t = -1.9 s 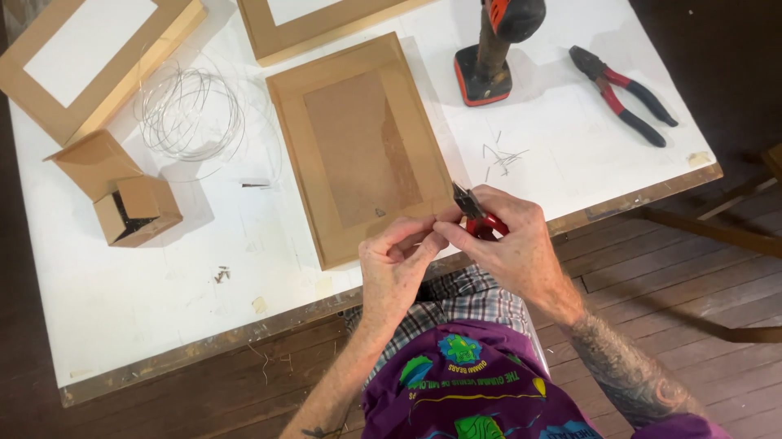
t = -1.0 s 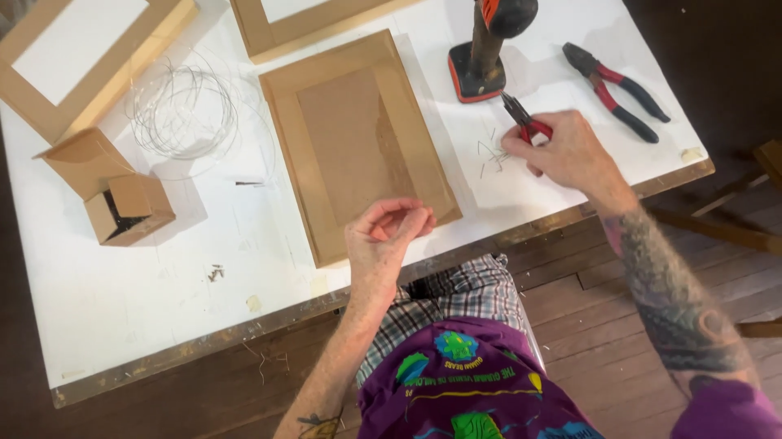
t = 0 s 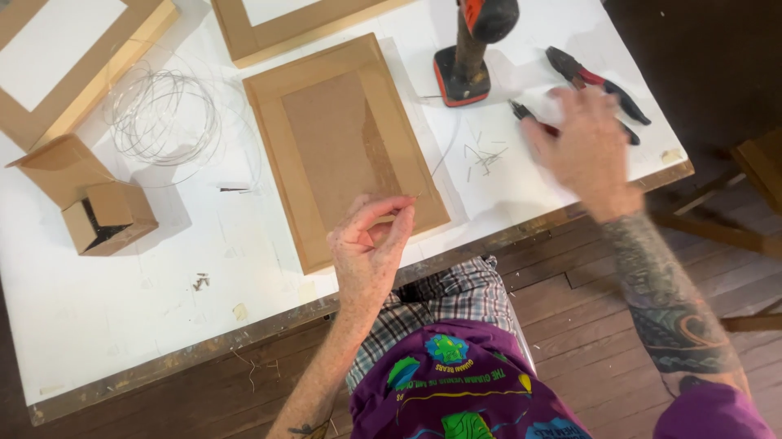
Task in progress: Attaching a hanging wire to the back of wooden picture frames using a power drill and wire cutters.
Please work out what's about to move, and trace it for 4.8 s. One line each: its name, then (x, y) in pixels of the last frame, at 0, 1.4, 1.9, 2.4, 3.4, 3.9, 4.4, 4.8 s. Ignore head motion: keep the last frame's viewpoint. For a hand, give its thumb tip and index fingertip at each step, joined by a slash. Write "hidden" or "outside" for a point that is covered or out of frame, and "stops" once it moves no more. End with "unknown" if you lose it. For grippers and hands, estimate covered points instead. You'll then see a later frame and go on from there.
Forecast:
large red and black pliers: (589, 82) (484, 182) (476, 180) (470, 188) (460, 190) (473, 190) (480, 193) (474, 202)
cut length of thin silver wire: (453, 140) (640, 274) (637, 275) (633, 240) (624, 284) (630, 244) (634, 249) (628, 286)
left hand: (414, 212)/(414, 200) (463, 244)/(434, 265) (451, 247)/(427, 281) (455, 248)/(420, 293) (451, 252)/(405, 298) (464, 249)/(439, 256) (471, 253)/(463, 254) (467, 260)/(466, 252)
right hand: (521, 125)/(552, 94) (459, 157)/(464, 148) (461, 146)/(459, 141) (456, 150)/(447, 150) (422, 146)/(431, 145) (437, 136)/(448, 162) (453, 135)/(454, 158) (424, 162)/(439, 162)

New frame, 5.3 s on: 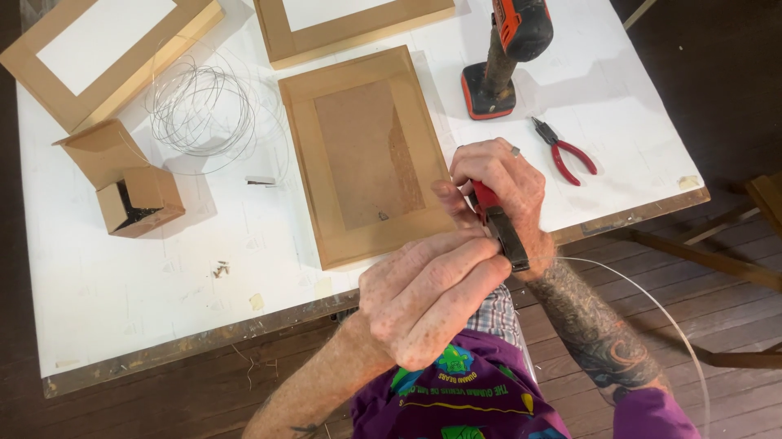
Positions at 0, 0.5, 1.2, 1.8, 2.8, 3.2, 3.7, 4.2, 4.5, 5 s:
large red and black pliers: (495, 216) (485, 219) (479, 227) (500, 213) (497, 219) (498, 220) (497, 226) (536, 217) (624, 123) (597, 127)
cut length of thin silver wire: (648, 294) (649, 295) (616, 281) (606, 284) (603, 278) (600, 282) (597, 279) (440, 234) (382, 217) (393, 158)
left hand: (486, 266)/(500, 259) (476, 260)/(483, 257) (489, 270)/(481, 277) (486, 279)/(483, 282) (490, 286)/(486, 294) (490, 286)/(483, 299) (481, 282)/(478, 294) (397, 260)/(402, 250) (332, 217)/(334, 215) (314, 187)/(313, 184)
right hand: (442, 166)/(460, 184) (440, 172)/(452, 198) (438, 179)/(454, 210) (461, 155)/(475, 175) (444, 166)/(461, 183) (448, 164)/(464, 184) (461, 169)/(472, 206) (500, 214)/(514, 200) (589, 128)/(625, 143) (537, 91)/(577, 44)

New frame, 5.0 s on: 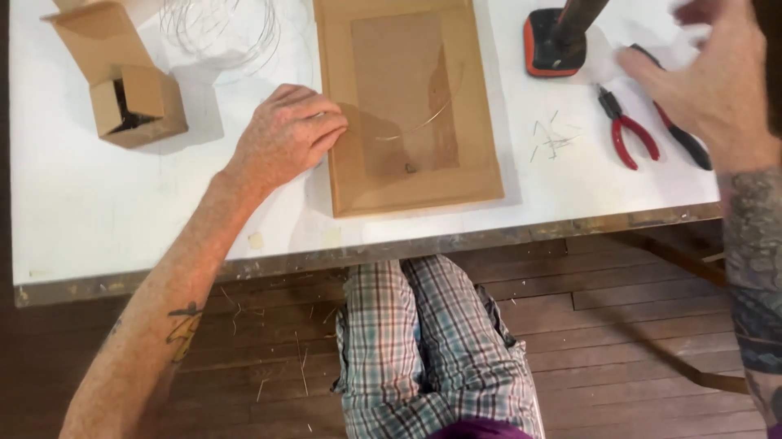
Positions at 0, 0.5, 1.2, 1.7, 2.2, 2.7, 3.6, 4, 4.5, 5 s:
orange and black cordless drill: (572, 24) (643, 55) (535, 257) (540, 252) (541, 242) (526, 115) (513, 99) (511, 79) (357, 231) (351, 227)
left hand: (342, 127)/(341, 124) (444, 104)/(428, 74) (497, 172)/(469, 174) (500, 160)/(470, 163) (503, 158)/(470, 162) (642, 23)/(619, 70) (588, 9)/(588, 49) outside/(604, 20) (338, 197)/(314, 166) (336, 176)/(321, 171)
right hand: (621, 53)/outside (596, 33)/(591, 50) (511, 248)/(527, 239) (514, 242)/(530, 233) (523, 233)/(534, 222) (500, 99)/(503, 101) (481, 95)/(486, 110) (468, 91)/(475, 108) (324, 227)/(344, 216) (308, 225)/(338, 212)

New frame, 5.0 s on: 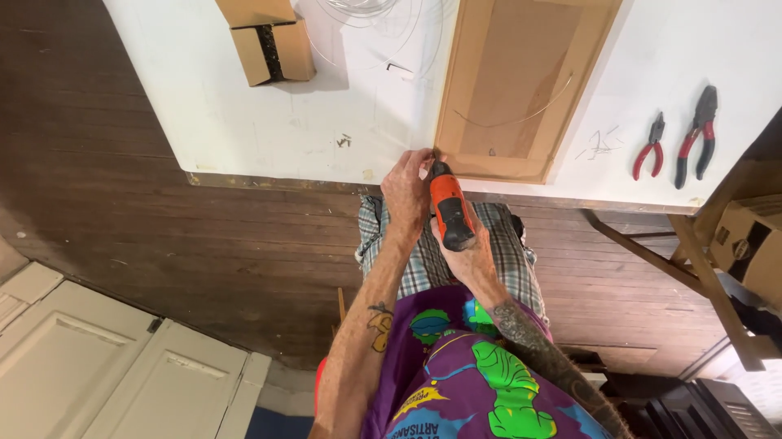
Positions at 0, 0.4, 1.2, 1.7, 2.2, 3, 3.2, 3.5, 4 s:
orange and black cordless drill: (450, 209) (449, 209) (454, 193) (452, 182) (453, 185) (710, 61) (687, 45) (734, 52) (720, 50)
left hand: (444, 162)/(433, 154) (445, 159)/(436, 154) (493, 197)/(481, 212) (475, 179)/(482, 197) (485, 198)/(491, 214) (351, 170)/(346, 160) (348, 153)/(341, 145) (359, 142)/(354, 141) (352, 143)/(353, 139)
right hand: (434, 222)/(447, 204) (434, 220)/(450, 195) (439, 207)/(449, 183) (483, 166)/(484, 150) (543, 131)/(533, 119) (703, 74)/(733, 43) (705, 64)/(716, 43) (710, 71)/(762, 28) (640, 146)/(651, 141)

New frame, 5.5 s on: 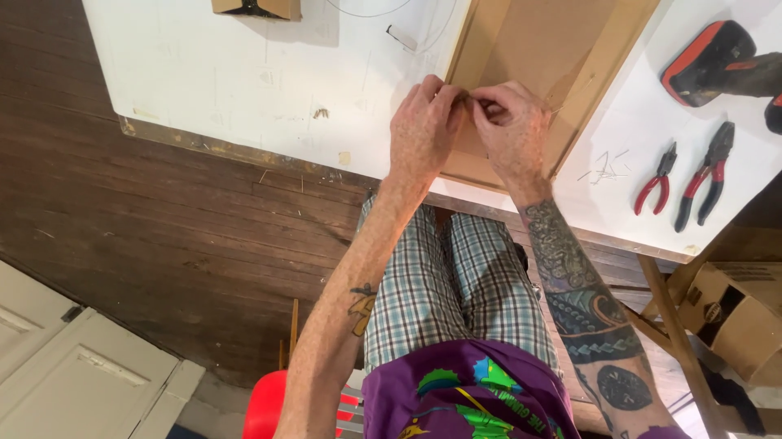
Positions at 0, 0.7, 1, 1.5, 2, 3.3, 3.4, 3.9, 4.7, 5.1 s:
cut length of thin silver wire: hidden (563, 91) (542, 120) (539, 97) (542, 90) (533, 83) (533, 82) (533, 85) (518, 121) (543, 110)
left hand: (460, 102)/(459, 98) (460, 112)/(463, 104) (445, 133)/(448, 127) (428, 150)/(428, 142) (441, 151)/(441, 146) (431, 159)/(435, 160) (428, 158)/(435, 163) (427, 158)/(433, 162) (425, 141)/(430, 136) (427, 140)/(432, 137)
right hand: (468, 98)/(469, 93) (467, 103)/(466, 98) (451, 132)/(448, 122) (432, 146)/(433, 138) (443, 150)/(444, 139) (438, 159)/(441, 143) (436, 161)/(440, 144) (436, 161)/(440, 145) (430, 141)/(429, 132) (437, 142)/(434, 130)

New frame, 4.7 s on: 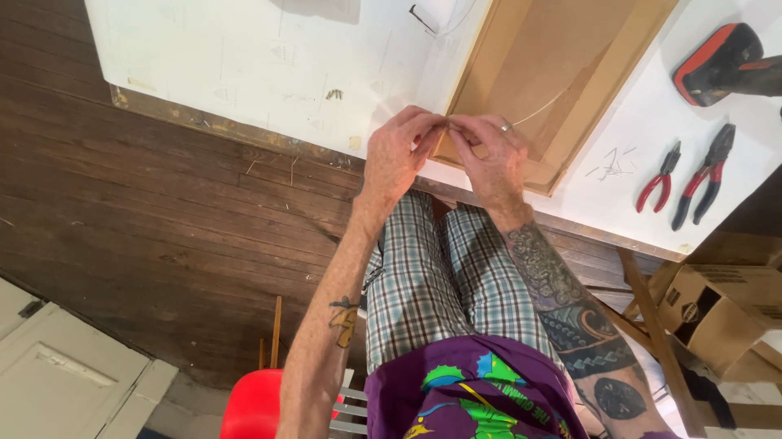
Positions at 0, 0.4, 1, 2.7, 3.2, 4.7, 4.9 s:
orange and black cordless drill: (738, 71) (738, 71) (738, 71) (654, 225) (486, 211) (476, 197) (480, 196)
cut length of thin silver wire: (535, 112) (562, 102) (556, 108) (526, 120) (519, 106) (510, 128) (511, 127)
right hand: (448, 128)/(448, 119) (454, 131)/(453, 118) (455, 131)/(454, 115) (732, 232)/(695, 175) (462, 221)/(474, 211) (457, 205)/(469, 203) (459, 204)/(471, 204)

